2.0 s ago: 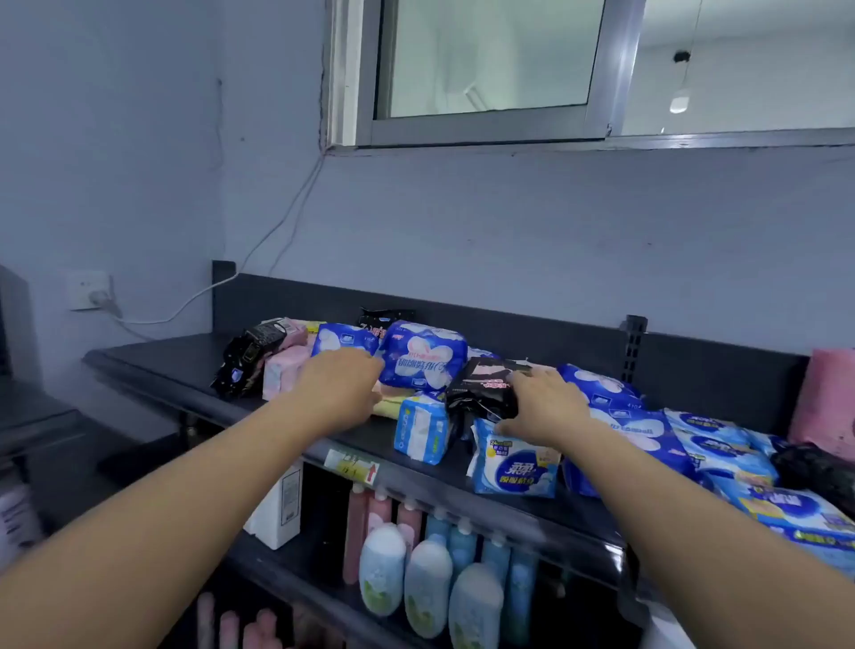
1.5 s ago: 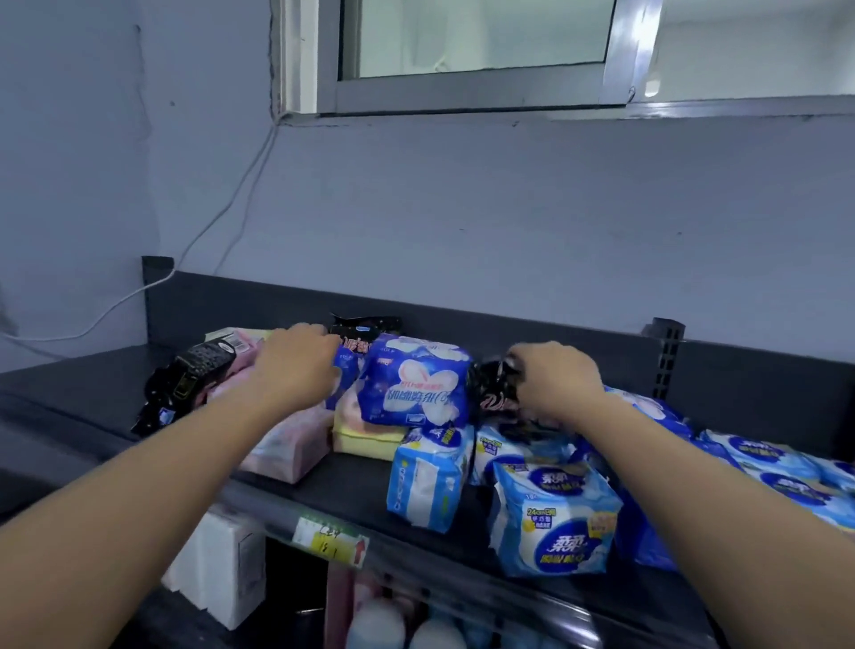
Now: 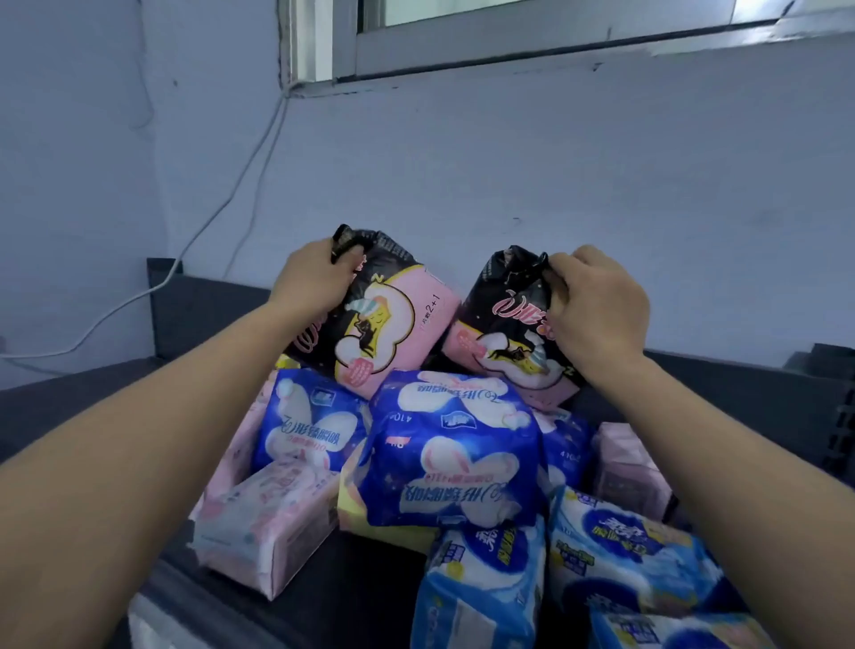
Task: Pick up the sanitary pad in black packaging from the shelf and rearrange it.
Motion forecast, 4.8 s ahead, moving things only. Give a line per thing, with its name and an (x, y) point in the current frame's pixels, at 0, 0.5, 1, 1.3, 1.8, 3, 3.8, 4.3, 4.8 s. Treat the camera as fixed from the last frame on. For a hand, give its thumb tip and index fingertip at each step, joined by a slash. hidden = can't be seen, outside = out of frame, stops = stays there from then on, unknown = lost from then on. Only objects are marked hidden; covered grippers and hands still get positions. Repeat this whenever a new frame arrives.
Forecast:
pink and black sanitary pad packs: (378, 314) (377, 378) (387, 354) (413, 271) (699, 277) outside outside outside outside
pink and black sanitary pad packs: (514, 332) (545, 351) (565, 345) (607, 328) outside outside outside outside outside
left hand: (358, 244)/(348, 266) (423, 351)/(405, 357) (400, 290)/(401, 291) (378, 197)/(382, 213) (649, 145)/(651, 151) outside outside outside outside
right hand: (556, 266)/(558, 273) (573, 272)/(571, 274) (626, 266)/(630, 266) (707, 270)/(704, 269) outside outside outside outside outside

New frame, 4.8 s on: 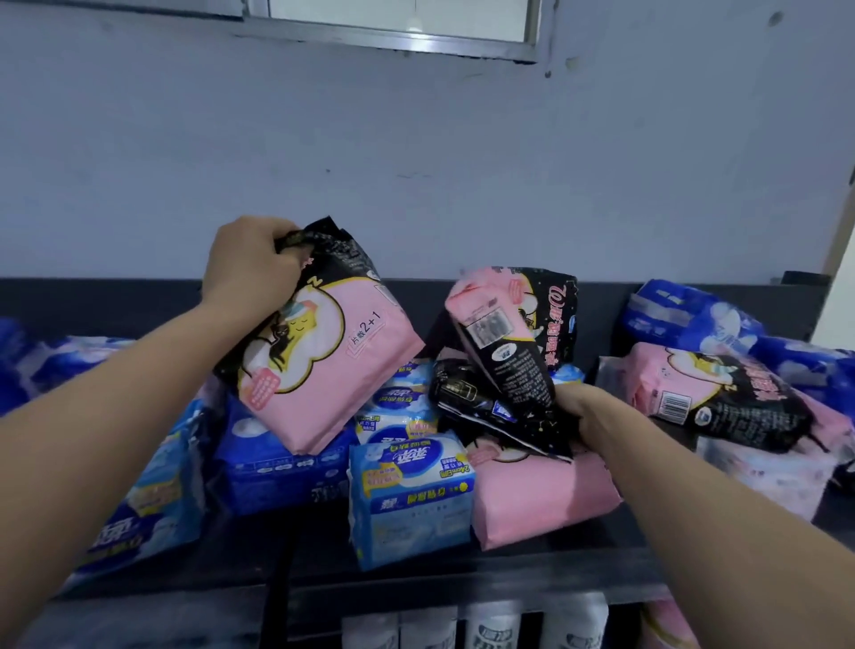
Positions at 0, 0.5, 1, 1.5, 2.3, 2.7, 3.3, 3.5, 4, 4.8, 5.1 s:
pink and black sanitary pad packs: (321, 345) (291, 289) outside hidden hidden hidden hidden hidden hidden hidden hidden
pink and black sanitary pad packs: (508, 368) (463, 245) (134, 226) hidden hidden hidden hidden hidden hidden hidden hidden
left hand: (303, 239)/(306, 249) (236, 186)/(229, 214) outside unknown
right hand: (529, 405)/(530, 415) (527, 245)/(541, 282) (270, 204)/(290, 256) outside unknown

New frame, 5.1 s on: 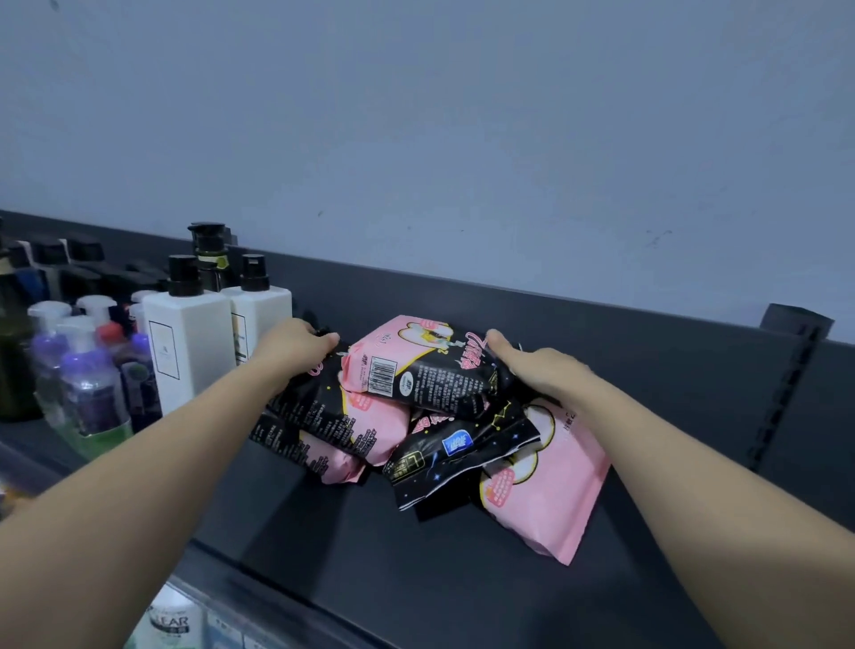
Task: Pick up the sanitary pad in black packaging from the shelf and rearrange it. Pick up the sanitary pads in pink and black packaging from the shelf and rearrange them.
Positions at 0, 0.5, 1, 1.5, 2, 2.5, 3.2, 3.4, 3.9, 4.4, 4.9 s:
pink and black sanitary pad packs: (334, 415) (353, 431) (353, 431) hidden hidden hidden hidden hidden hidden hidden hidden
pink and black sanitary pad packs: (461, 408) (475, 418) (477, 413) (477, 413) hidden hidden hidden hidden hidden hidden hidden
left hand: (336, 332)/(323, 353) (374, 294)/(352, 339) (694, 405)/(643, 376) outside unknown
right hand: (488, 334)/(524, 361) (525, 376)/(541, 364) outside unknown

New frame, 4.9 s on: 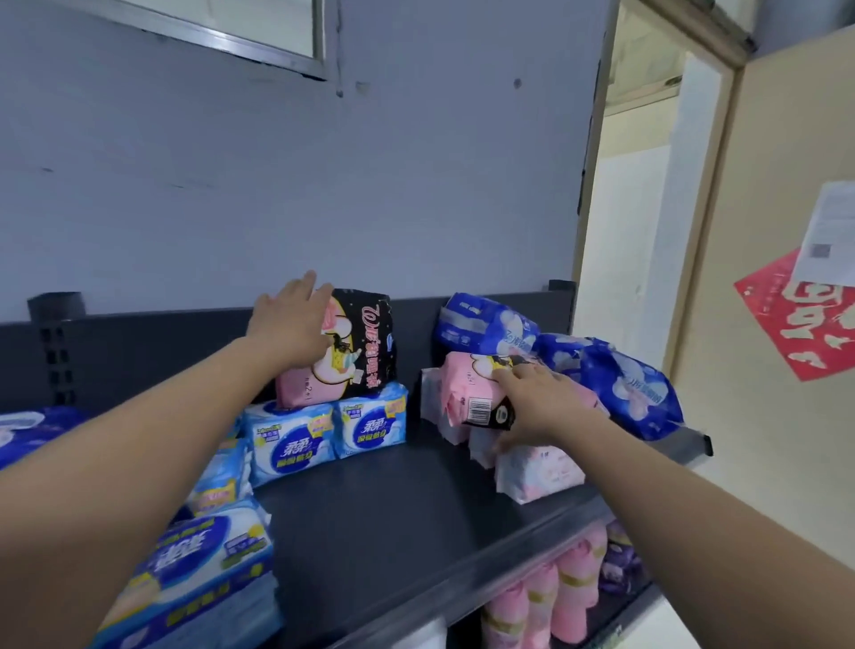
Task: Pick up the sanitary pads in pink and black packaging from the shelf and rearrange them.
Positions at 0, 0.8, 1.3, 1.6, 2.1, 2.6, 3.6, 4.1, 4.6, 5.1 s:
pink and black sanitary pad pack: (341, 348) (365, 315) (387, 330) (382, 371) (398, 394) (366, 391) (75, 467) hidden hidden hidden
pink and black sanitary pad pack: (492, 391) (478, 321) (414, 419) (397, 455) (400, 474) (391, 479) outside hidden hidden hidden
pink and black sanitary pad pack: hidden hidden hidden (545, 378) (564, 393) (482, 367) (289, 344) hidden hidden hidden
left hand: (328, 338)/(327, 279) (353, 309)/(359, 319) (373, 330)/(377, 334) (384, 360)/(359, 372) (412, 377)/(375, 386) (391, 370)/(355, 385) (110, 440)/outside unknown
right hand: (488, 448)/(493, 373) (493, 299)/(494, 311) (520, 357)/(519, 353) (555, 398)/(561, 387) (547, 335)/(543, 331) (473, 282)/(473, 300) (273, 359)/(290, 321) unknown

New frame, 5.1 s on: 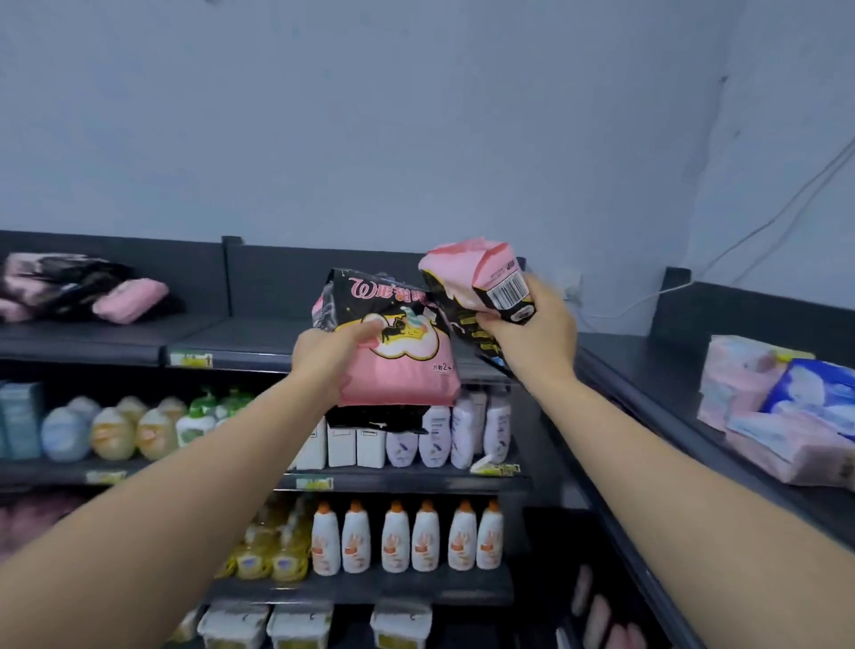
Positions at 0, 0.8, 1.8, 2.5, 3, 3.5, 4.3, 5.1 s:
pink and black sanitary pad pack: (391, 341) (225, 275) (85, 246) (52, 260) (36, 265) (26, 263) (26, 263) hidden
pink and black sanitary pad pack: (378, 418) (232, 292) (76, 262) (13, 256) outside outside outside hidden
pink and black sanitary pad pack: (478, 290) (269, 266) (135, 241) (93, 247) (86, 253) (86, 254) (90, 259) hidden
left hand: (383, 318)/(361, 338) (193, 298)/(194, 304) (74, 265)/(59, 271) (59, 283)/(41, 277) (55, 290)/(48, 278) (61, 272)/(62, 257) (180, 280)/(179, 274) (320, 302)/(325, 293)
right hand: (479, 317)/(495, 281) (279, 286)/(282, 257) (158, 258)/(149, 234) (129, 266)/(115, 241) (85, 270)/(105, 256) (105, 273)/(111, 257) (212, 293)/(229, 282) (354, 326)/(378, 309)

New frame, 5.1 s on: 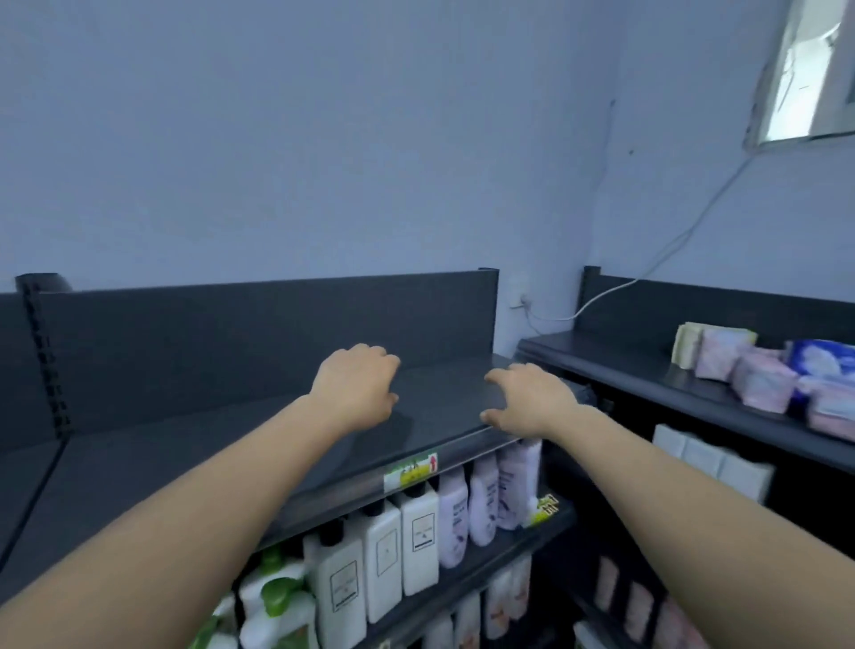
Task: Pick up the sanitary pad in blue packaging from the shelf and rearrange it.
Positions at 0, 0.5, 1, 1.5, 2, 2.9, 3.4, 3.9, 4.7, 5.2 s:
small dark blue sanitary pad pack: (822, 364) (822, 364) (822, 364) (822, 364) (822, 364) outside outside outside outside outside
left hand: (400, 385)/(392, 366) (584, 398)/(573, 377) (702, 376)/(695, 359) (794, 376)/(788, 361) (854, 365)/(844, 351) outside outside outside outside outside
right hand: (477, 412)/(485, 373) (681, 434)/(683, 400) (808, 423)/(821, 398) outside outside outside outside outside outside outside

